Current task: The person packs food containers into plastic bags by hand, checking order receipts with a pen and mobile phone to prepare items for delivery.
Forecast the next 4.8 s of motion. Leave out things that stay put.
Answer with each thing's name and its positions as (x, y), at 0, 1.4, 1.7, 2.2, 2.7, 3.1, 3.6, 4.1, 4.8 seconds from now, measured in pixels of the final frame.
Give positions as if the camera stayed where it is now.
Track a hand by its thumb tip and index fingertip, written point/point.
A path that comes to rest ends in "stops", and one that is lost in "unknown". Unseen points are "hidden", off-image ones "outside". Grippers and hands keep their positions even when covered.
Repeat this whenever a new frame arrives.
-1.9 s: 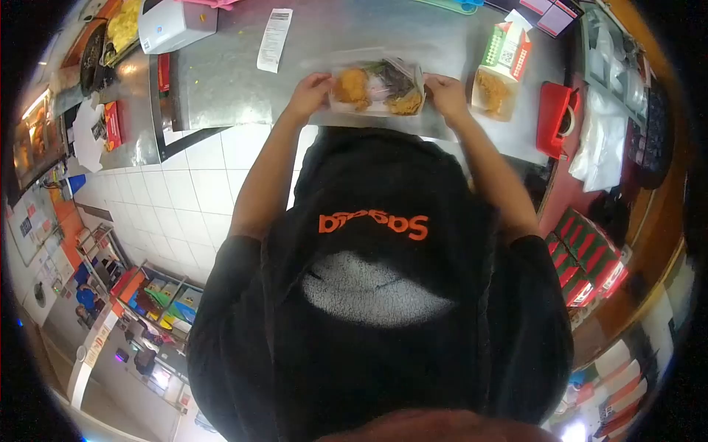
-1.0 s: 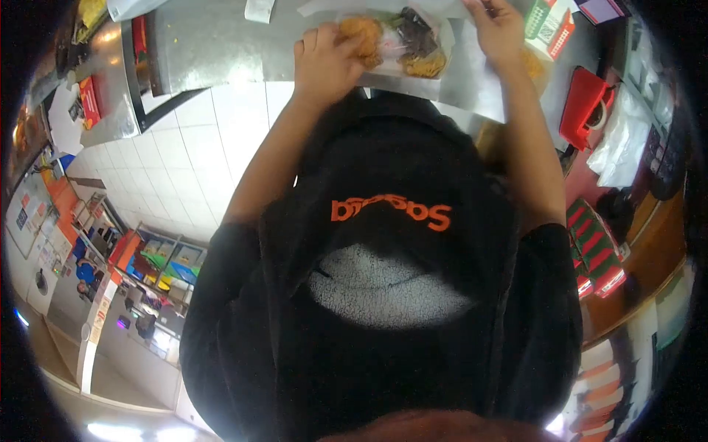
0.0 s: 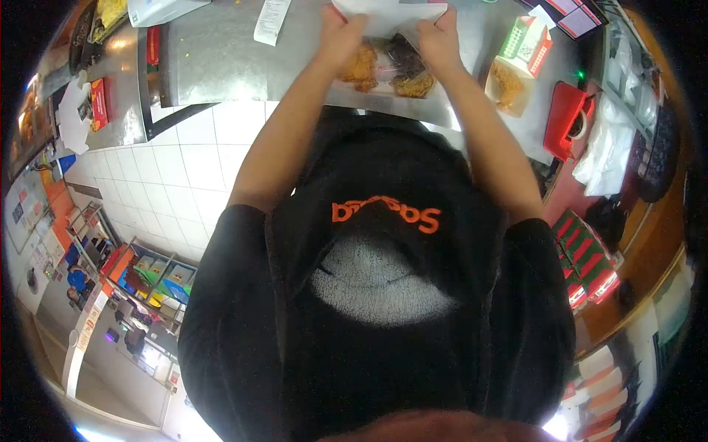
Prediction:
red fried chicken box: (387, 57) (392, 73) (386, 79) (383, 84) (390, 79) (396, 80) (414, 77) (417, 88) (425, 108)
left hand: (351, 14)/(349, 6) (344, 67)/(340, 45) (352, 100)/(342, 60) (347, 101)/(365, 60) (351, 101)/(370, 66) (350, 97)/(369, 65) (349, 97)/(370, 67) (352, 97)/(376, 68) (406, 100)/(418, 74)
right hand: (425, 16)/(427, 5) (421, 71)/(423, 43) (415, 113)/(421, 61) (415, 110)/(402, 58) (413, 99)/(394, 58) (403, 97)/(395, 60) (384, 117)/(384, 114) (380, 103)/(378, 105) (378, 96)/(373, 95)

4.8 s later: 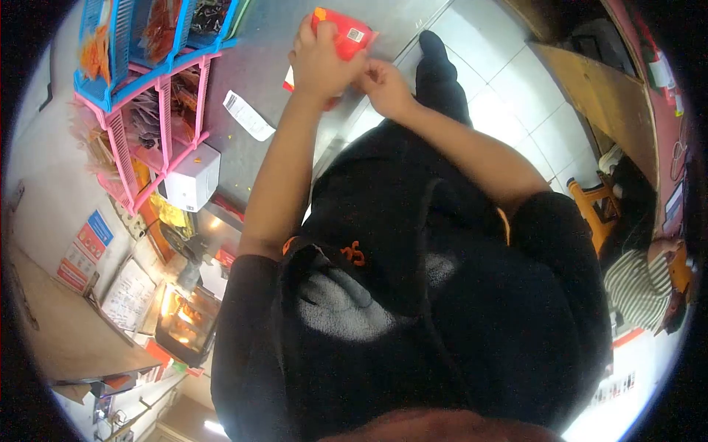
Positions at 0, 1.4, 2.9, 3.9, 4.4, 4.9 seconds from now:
red fried chicken box: (331, 51) (333, 55) (250, 52) (223, 150) stops
red fried chicken box: (225, 272) (225, 272) (225, 272) (240, 275) (241, 272) (239, 268)
left hand: (361, 52)/(335, 30) (350, 88)/(336, 39) (341, 233)/(346, 215) (254, 281)/(258, 275) (247, 283)/(246, 287) (231, 282)/(228, 278)
right hand: (352, 74)/(350, 78) (355, 79)/(357, 82) (289, 44)/outside (220, 252)/(226, 248) (216, 253)/(210, 246) (212, 260)/(209, 254)

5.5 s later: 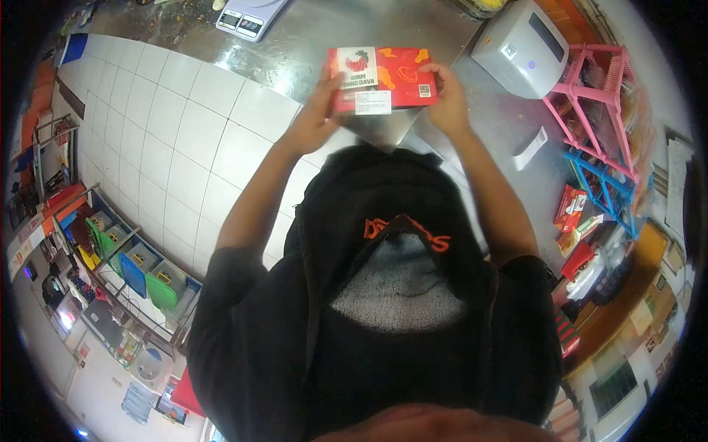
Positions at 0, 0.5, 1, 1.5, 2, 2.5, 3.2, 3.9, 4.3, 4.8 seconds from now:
red fried chicken box: (382, 80) (377, 76) (376, 88) (386, 88) (384, 84) (386, 86) (382, 88) (383, 90) (425, 85) (504, 164)
left hand: (342, 116)/(344, 78) (337, 76)/(329, 61) (355, 118)/(341, 70) (351, 116)/(374, 73) (357, 114)/(376, 79) (368, 111)/(386, 80) (367, 125)/(381, 81) (367, 110)/(380, 72) (391, 109)/(406, 68) (444, 161)/(464, 137)
right hand: (417, 82)/(418, 64) (419, 82)/(419, 55) (406, 126)/(417, 64) (421, 114)/(399, 55) (407, 111)/(394, 59) (408, 106)/(384, 49) (385, 99)/(383, 49) (391, 106)/(383, 54) (387, 80)/(398, 44) (573, 201)/(587, 206)

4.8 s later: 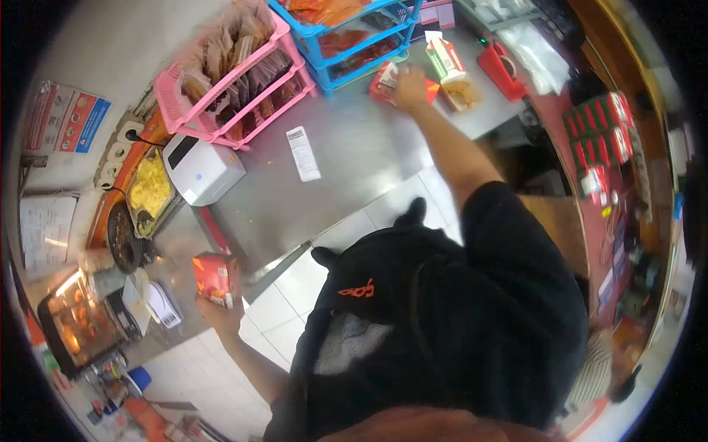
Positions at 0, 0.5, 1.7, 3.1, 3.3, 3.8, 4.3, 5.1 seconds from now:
red fried chicken box: (400, 85) (370, 126) (360, 144) stops
red fried chicken box: (217, 278) (314, 182) (304, 164) stops
small white, orange and green chicken box: (452, 75) (452, 75) (458, 88) (449, 95) (448, 95) (448, 90) (445, 93) (449, 86)
left hand: (233, 297)/(207, 292) (330, 201)/(296, 189) (451, 97)/(444, 81) (444, 107)/(439, 108) (441, 106)/(440, 111) (449, 98)/(431, 96) (437, 105)/(428, 105) (437, 90)/(430, 81)
right hand: (384, 92)/(397, 67) (378, 144)/(358, 110) (478, 78)/(472, 75) (474, 89)/(469, 90) (473, 87)/(469, 89) (470, 86)/(468, 88) (467, 89)/(466, 90) (461, 66)/(450, 59)

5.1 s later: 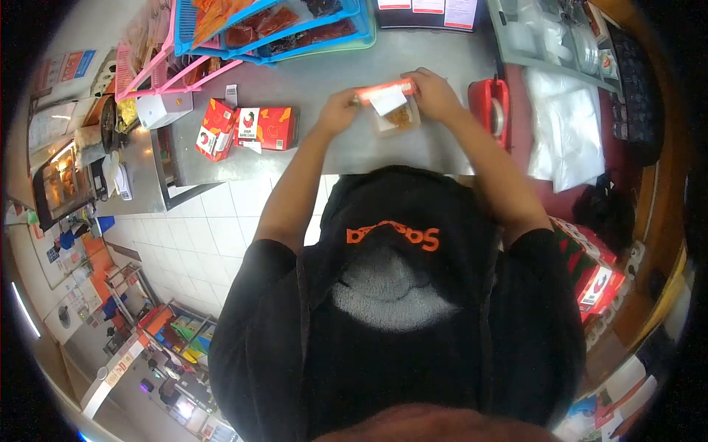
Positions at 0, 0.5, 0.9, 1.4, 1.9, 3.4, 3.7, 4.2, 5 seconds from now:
small white, orange and green chicken box: (389, 104) (385, 115) (379, 116) (376, 116) (380, 114) (372, 124) (375, 129) (376, 126) (381, 127)
left hand: (361, 106)/(365, 90) (357, 119)/(358, 105) (361, 125)/(354, 113) (361, 136)/(355, 130) (397, 140)/(389, 113) (353, 156)/(363, 115) (365, 150)/(369, 115) (369, 150)/(366, 115) (388, 161)/(388, 120)
right hand: (414, 89)/(405, 73) (409, 115)/(403, 92) (410, 112)/(402, 103) (392, 135)/(399, 118) (389, 129)/(386, 119) (390, 145)/(378, 100) (394, 149)/(379, 103) (391, 150)/(384, 105) (395, 135)/(401, 129)

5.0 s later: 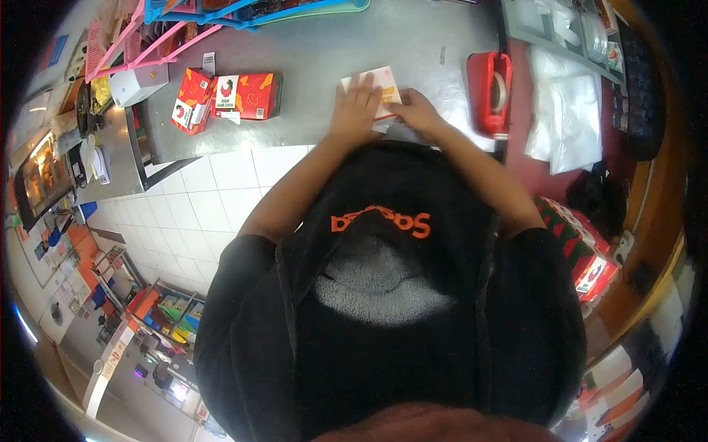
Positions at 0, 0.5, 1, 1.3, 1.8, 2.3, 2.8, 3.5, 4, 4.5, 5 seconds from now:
small white, orange and green chicken box: (372, 94) (371, 95) (372, 94) (372, 93) (373, 94) (374, 94) (370, 94) (351, 73) (249, 59) (182, 436) (115, 417)
left hand: (378, 130)/(381, 87) (378, 111)/(377, 89) (390, 123)/(379, 89) (389, 113)/(378, 90) (390, 117)/(380, 90) (390, 118)/(382, 91) (382, 121)/(377, 89) (346, 69)/(324, 55) (102, 92)/outside unknown
right hand: (387, 104)/(394, 97) (389, 108)/(396, 111) (390, 110)/(399, 110) (392, 109)/(398, 111) (391, 107)/(391, 106) (389, 114)/(394, 110) (379, 113)/(390, 109) (382, 66)/(372, 48) (421, 238)/(431, 160) (472, 441)/(449, 405) outside

